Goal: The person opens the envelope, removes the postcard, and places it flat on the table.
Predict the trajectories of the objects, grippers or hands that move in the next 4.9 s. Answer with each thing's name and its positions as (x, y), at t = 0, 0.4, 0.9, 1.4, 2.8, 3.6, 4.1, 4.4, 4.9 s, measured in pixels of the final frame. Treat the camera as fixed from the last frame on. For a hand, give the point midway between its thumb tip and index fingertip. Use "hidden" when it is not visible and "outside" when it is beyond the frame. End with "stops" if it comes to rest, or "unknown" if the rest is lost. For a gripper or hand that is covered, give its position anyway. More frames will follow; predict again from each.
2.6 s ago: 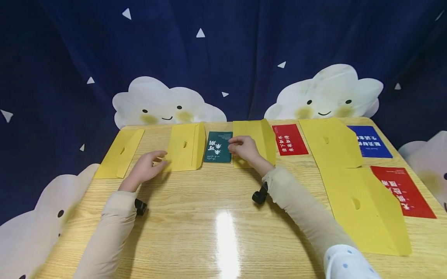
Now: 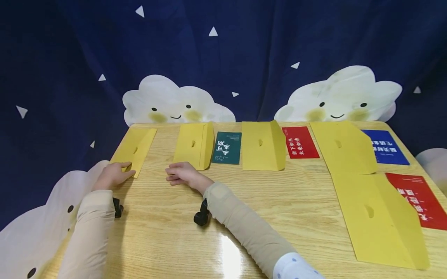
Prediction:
yellow envelope: (133, 152) (133, 152) (133, 153) (138, 152) (162, 149) (181, 154) (195, 156) (204, 158) (219, 164)
left hand: (135, 167) (125, 169) (124, 173) (121, 171) (144, 168) (164, 169) (180, 164) (189, 165) (204, 172)
right hand: (169, 168) (170, 168) (169, 168) (166, 167) (179, 161) (199, 164) (214, 166) (224, 168) (239, 171)

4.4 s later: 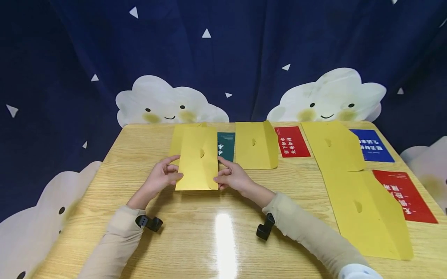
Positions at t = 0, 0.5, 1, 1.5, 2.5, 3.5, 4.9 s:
yellow envelope: (198, 157) (213, 163) (229, 173) (240, 186) (252, 209) stops
left hand: (184, 164) (198, 171) (213, 181) (225, 194) (234, 215) (244, 201) (259, 207)
right hand: (218, 167) (233, 169) (248, 169) (259, 178) (268, 199) (267, 195) (265, 202)

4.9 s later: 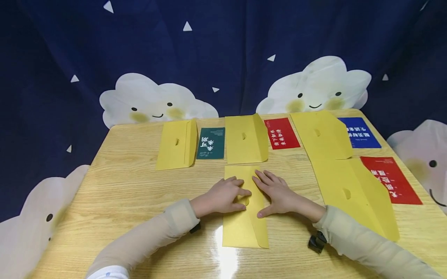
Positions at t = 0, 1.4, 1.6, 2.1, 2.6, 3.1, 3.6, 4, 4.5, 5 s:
left hand: (250, 201) (240, 205) stops
right hand: (256, 196) (254, 195) (256, 193) (259, 188) (269, 188) (272, 196) unknown

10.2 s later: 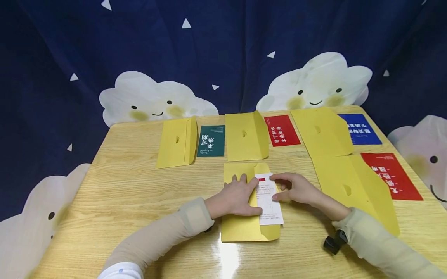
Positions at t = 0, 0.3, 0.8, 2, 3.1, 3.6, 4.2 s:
yellow envelope: (246, 201) (246, 201) (245, 201) (245, 202) (238, 201) (236, 202) hidden
white postcard with red header: (268, 198) (269, 197) (270, 197) (283, 194) (296, 191) (297, 192) hidden
left hand: (262, 196) (261, 197) (260, 198) (261, 198) (252, 198) (251, 199) unknown
right hand: (273, 188) (271, 188) (274, 186) (293, 184) (306, 181) (307, 183) unknown

